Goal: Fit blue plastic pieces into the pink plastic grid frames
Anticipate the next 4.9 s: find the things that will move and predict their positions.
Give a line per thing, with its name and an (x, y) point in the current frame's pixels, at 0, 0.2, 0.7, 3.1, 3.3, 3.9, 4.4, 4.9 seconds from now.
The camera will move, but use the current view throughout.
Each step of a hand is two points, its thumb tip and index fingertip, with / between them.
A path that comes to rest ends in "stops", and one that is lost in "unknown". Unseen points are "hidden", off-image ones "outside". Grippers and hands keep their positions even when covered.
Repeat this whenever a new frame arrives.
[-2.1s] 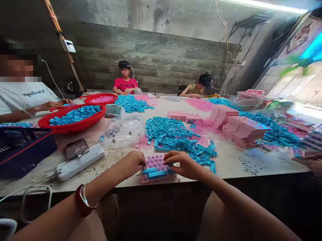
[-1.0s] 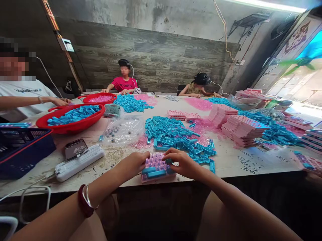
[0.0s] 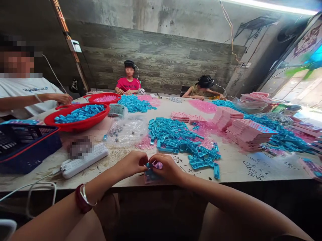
pink plastic grid frame: (159, 173) (159, 173) (159, 173) hidden (179, 163) (177, 178) stops
short blue plastic piece: (148, 165) (149, 165) (149, 171) hidden hidden (158, 172) stops
long blue plastic piece: hidden hidden hidden hidden hidden (171, 149) (177, 158) (168, 162)
right hand: (152, 167)/(150, 166) (151, 167)/(149, 166) (151, 171)/(146, 170) (190, 155)/(184, 149) (188, 154)/(183, 149) (181, 153)/(173, 147) (178, 161)/(170, 159) (169, 164)/(160, 159)

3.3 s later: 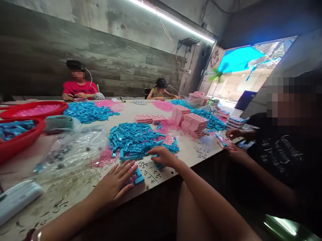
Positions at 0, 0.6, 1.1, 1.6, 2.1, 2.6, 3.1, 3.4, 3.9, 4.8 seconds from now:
pink plastic grid frame: (131, 179) (113, 204) stops
long blue plastic piece: hidden (134, 159) (139, 168) (131, 174) (130, 163) (129, 163) (130, 164) (129, 163) (127, 163) (131, 162)
left hand: (132, 186)/(139, 168) (106, 162)/(112, 160) (62, 168)/(68, 167) (113, 173)/(117, 169) (125, 172)/(129, 169) (125, 173)/(127, 173) (125, 171)/(129, 164) (125, 172)/(128, 165) (126, 174)/(129, 173) (126, 174)/(129, 174)
right hand: (153, 157)/(147, 153) (145, 159)/(136, 155) (143, 169)/(133, 169) (133, 175)/(123, 173) (137, 164)/(127, 160) (135, 164)/(125, 160) (135, 163)/(125, 160) (136, 165)/(129, 168) (131, 162)/(120, 165) (143, 148)/(138, 148)

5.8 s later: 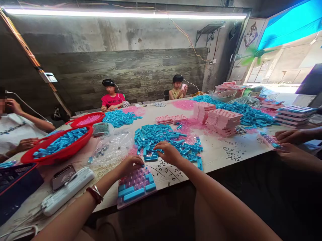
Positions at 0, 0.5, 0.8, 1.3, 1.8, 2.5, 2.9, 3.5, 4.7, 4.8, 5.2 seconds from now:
small blue plastic piece: (157, 151) (146, 162) (145, 165) (146, 167) (146, 165) hidden hidden (143, 169) stops
small blue plastic piece: hidden hidden hidden hidden hidden hidden hidden (180, 166) hidden hidden (148, 177)
left hand: (144, 166)/(146, 166) (147, 165)/(147, 162) (146, 168)/(145, 169) (147, 169)/(145, 170) (146, 168)/(144, 171) (145, 168)/(146, 171) (146, 168)/(146, 170) (114, 161)/(117, 158) (116, 154)/(119, 154) stops
right hand: (158, 152)/(153, 150) (147, 166)/(143, 165) (149, 168)/(145, 169) (147, 170)/(146, 172) (146, 169)/(148, 172) (145, 168)/(148, 173) (146, 167)/(148, 168) (184, 168)/(175, 165) (141, 186)/(133, 190) (142, 186)/(134, 189) (149, 183)/(140, 185)

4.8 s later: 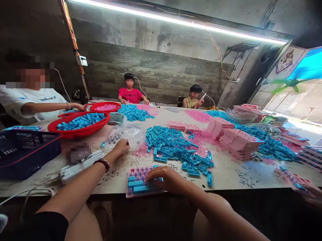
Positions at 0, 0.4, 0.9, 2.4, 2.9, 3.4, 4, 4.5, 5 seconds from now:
pink plastic grid frame: (145, 181) (147, 182) (155, 181) stops
small blue plastic piece: hidden (160, 176) (166, 176) (166, 177) (166, 176) (141, 165) (148, 160) (149, 161) (141, 167)
left hand: (127, 146)/(129, 146) (130, 147)/(131, 147) (140, 168)/(142, 165) (141, 169)/(143, 172) (141, 168)/(143, 171) (138, 168)/(139, 166) (140, 169)/(142, 171) (140, 169)/(141, 172) (142, 168)/(140, 166)
right hand: (153, 183)/(146, 183) (160, 181)/(151, 181) (167, 180)/(159, 180) (167, 181)/(158, 180) (165, 179)/(157, 177) (143, 168)/(140, 167) (152, 164)/(147, 162) (152, 163)/(148, 162) (143, 169)/(140, 168)

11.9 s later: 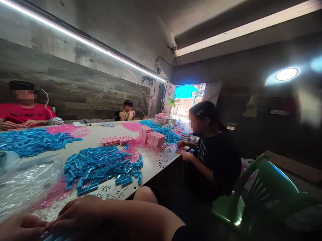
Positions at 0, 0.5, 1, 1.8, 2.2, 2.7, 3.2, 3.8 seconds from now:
pink plastic grid frame: (56, 236) (56, 236) (56, 236) (56, 236) (56, 236) (56, 236) (56, 236) (70, 239)
small blue plastic piece: hidden hidden (44, 236) (51, 226) (53, 226) (51, 225) (51, 224) (63, 221)
right hand: (49, 237)/(56, 231) (48, 235)/(55, 229) (53, 231)/(41, 236) (57, 224)/(51, 225) (68, 213)/(68, 217) (66, 210)/(72, 212) (66, 204)/(71, 207) (75, 200)/(82, 205)

